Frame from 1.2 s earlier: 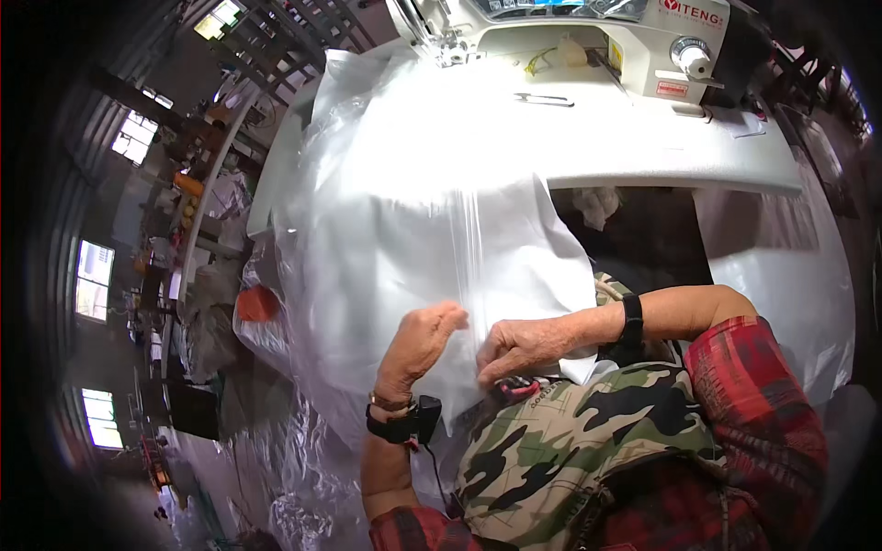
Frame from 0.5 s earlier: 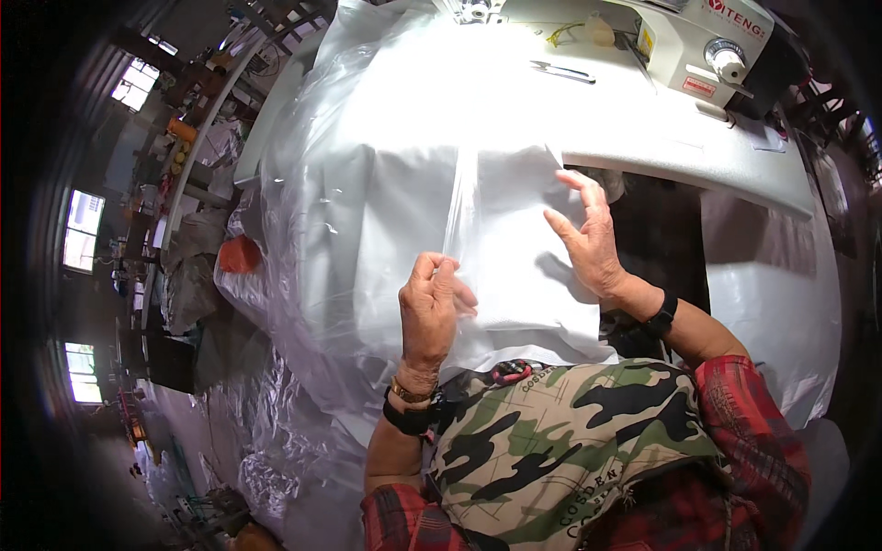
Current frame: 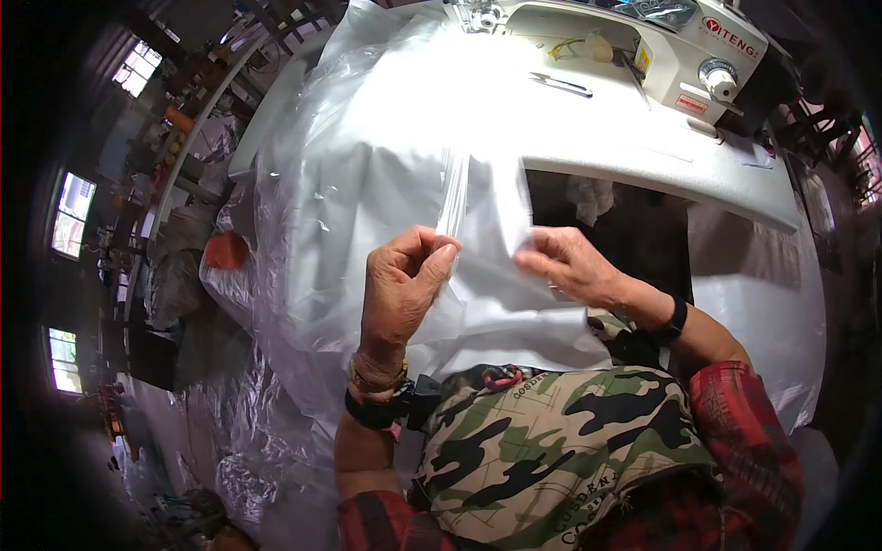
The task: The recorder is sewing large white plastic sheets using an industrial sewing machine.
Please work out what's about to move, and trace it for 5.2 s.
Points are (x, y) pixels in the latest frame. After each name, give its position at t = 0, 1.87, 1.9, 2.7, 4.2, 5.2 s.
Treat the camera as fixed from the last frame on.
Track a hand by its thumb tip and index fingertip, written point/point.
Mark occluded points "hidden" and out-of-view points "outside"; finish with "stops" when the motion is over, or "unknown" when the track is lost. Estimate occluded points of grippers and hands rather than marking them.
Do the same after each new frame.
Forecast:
white plastic sheet with clear liner: (402, 207) (375, 199) (375, 199) (386, 163) (402, 162) (385, 180)
left hand: (452, 248)/(459, 253) (457, 306)/(461, 283) (456, 306)/(460, 280) (457, 299)/(470, 280) (425, 300)/(428, 277) (211, 337)/(208, 331)
right hand: (523, 262)/(521, 267) (483, 124)/(469, 116) (481, 121)/(467, 110) (466, 118)/(477, 109) (513, 144)/(510, 114) (505, 261)/(496, 260)

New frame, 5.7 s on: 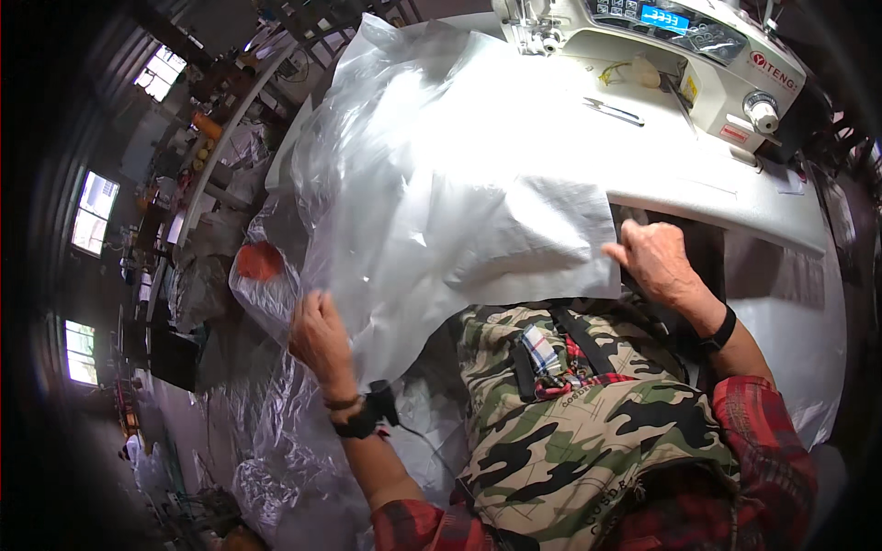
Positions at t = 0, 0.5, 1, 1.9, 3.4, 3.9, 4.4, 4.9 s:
white plastic sheet with clear liner: (420, 200) (434, 187) (458, 184) (456, 201) (460, 234) (474, 221) (481, 215) (478, 209)
left hand: (337, 303)/(327, 302) (412, 241)/(407, 259) (452, 288)/(436, 291) (534, 290)/(538, 292) (535, 340)/(542, 316) (503, 272)/(489, 265) (518, 304)/(514, 304) (553, 328)/(558, 324)
right hand: (604, 253)/(632, 248) (535, 202)/(527, 186) (521, 277)/(515, 287) (590, 241)/(598, 239) (551, 320)/(541, 319) (556, 319)/(549, 326) (549, 318)/(548, 337) (559, 322)/(548, 335)

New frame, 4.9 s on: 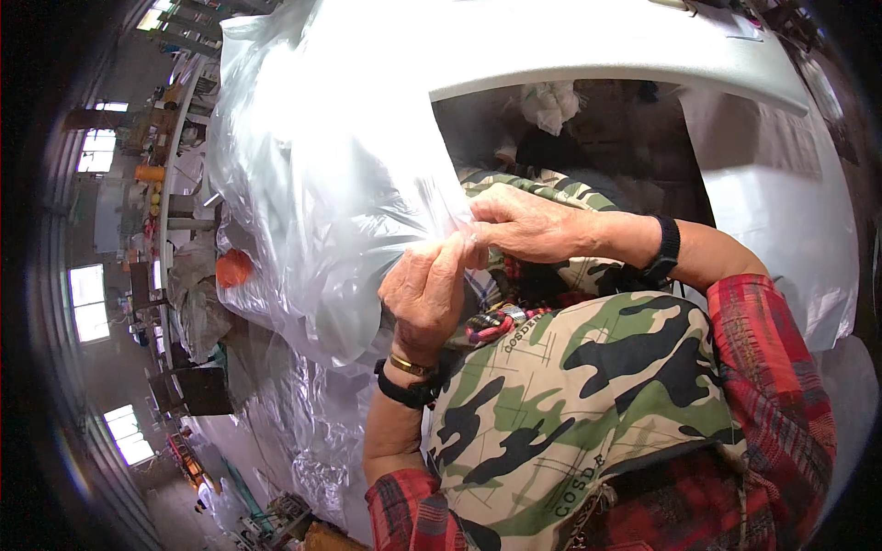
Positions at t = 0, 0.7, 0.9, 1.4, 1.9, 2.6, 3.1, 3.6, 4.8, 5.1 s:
white plastic sheet with clear liner: (331, 152) (329, 159) (328, 160) (329, 164) (328, 170) (326, 183) (321, 188) (311, 172) (302, 120) (290, 117)
left hand: (459, 246)/(460, 240) (490, 262)/(457, 232) (452, 229)/(424, 213) (439, 321)/(436, 313) (460, 237)/(484, 206) (462, 225)/(463, 208) (529, 327)/(531, 280) (461, 255)/(463, 235) (412, 186)/(413, 177) (396, 120)/(397, 117)
right hand: (460, 238)/(462, 255) (463, 228)/(487, 254) (449, 206)/(478, 244) (471, 240)/(497, 263) (462, 238)/(497, 254) (492, 245)/(519, 242) (435, 195)/(457, 212) (439, 205)/(476, 223) (406, 80)/(401, 39) (402, 81)/(393, 46)

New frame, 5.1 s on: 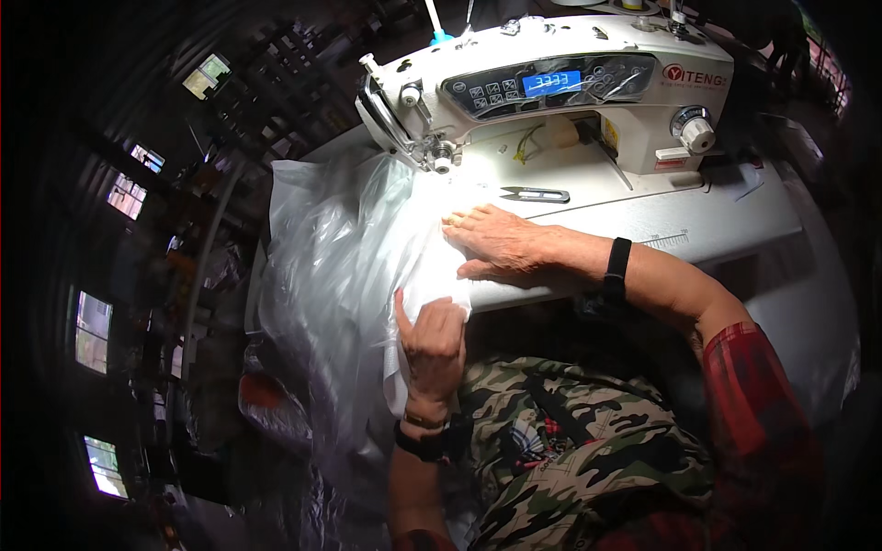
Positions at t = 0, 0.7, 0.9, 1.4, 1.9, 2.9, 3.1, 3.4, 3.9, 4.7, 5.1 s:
white plastic sheet with clear liner: (358, 296) (350, 300) (350, 297) (342, 287) (333, 283) (327, 311) (320, 308) (323, 303) (317, 288) (408, 355) (408, 355)
metal thread snips: (536, 194) (536, 194) (536, 194) (536, 194) (536, 194) (474, 202) (461, 205) (451, 210) (462, 212) (474, 214) (482, 212)
left hand: (461, 318)/(462, 316) (451, 252)/(449, 250) (446, 256)/(448, 251) (439, 233)/(439, 232) (429, 205)/(432, 204) (407, 240)/(406, 238) (408, 241)/(407, 239) (410, 241)/(408, 238) (403, 230)/(398, 218) (641, 380)/(632, 377) (688, 425)/(693, 411)
right hand: (461, 274)/(451, 232) (471, 239)/(460, 231) (473, 236)/(465, 231) (471, 238)/(465, 229) (479, 222)/(475, 208) (483, 202)/(492, 202) (466, 218)/(474, 206) (457, 220)/(464, 214) (465, 217)/(481, 200) (481, 207)/(482, 189) (720, 318)/(715, 335)

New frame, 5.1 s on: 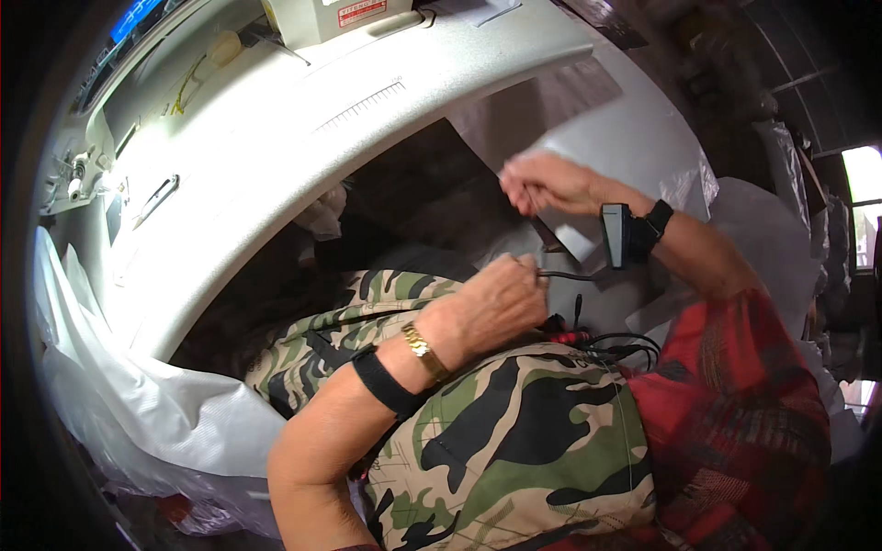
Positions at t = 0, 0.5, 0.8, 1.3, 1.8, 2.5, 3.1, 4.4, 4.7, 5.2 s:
left hand: (525, 306)/(522, 288) (567, 329)/(554, 323) (566, 333)/(554, 327) (569, 334)/(561, 331) (576, 334)/(573, 327) (563, 315)/(559, 305) (456, 273)/(453, 271) (433, 267)/(429, 268) (408, 287)/(397, 289) (391, 397)/(384, 388)
right hand: (505, 168)/(508, 190) (574, 340)/(582, 345) (578, 348)/(586, 352) (583, 351)/(590, 355) (594, 347)/(600, 352) (598, 352)/(594, 351) (588, 345)/(568, 333) (614, 390)/(605, 388) (600, 360)/(594, 361) (640, 363)/(650, 364)

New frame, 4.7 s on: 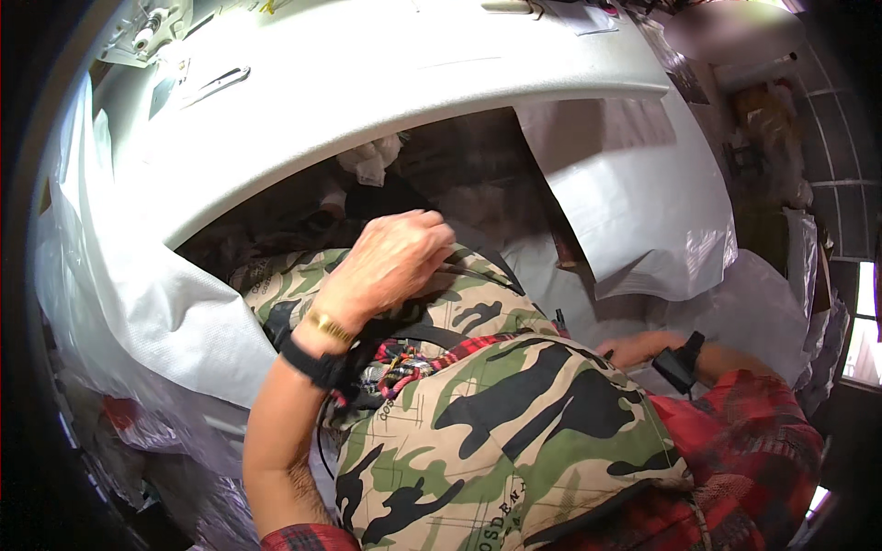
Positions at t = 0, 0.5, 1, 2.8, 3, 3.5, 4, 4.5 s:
white plastic sheet with clear liner: (149, 320) (149, 320) (149, 320) (116, 345) (107, 351) (180, 240) (145, 274) (152, 301)
left hand: (444, 251)/(432, 249) (397, 353)/(393, 343) (391, 343)/(387, 334) (328, 325)/(323, 307) (342, 346)/(328, 313) (99, 375)/(101, 373) unknown
right hand: (592, 379)/(584, 379) (629, 391)/(636, 396) (642, 406)/(639, 407) unknown

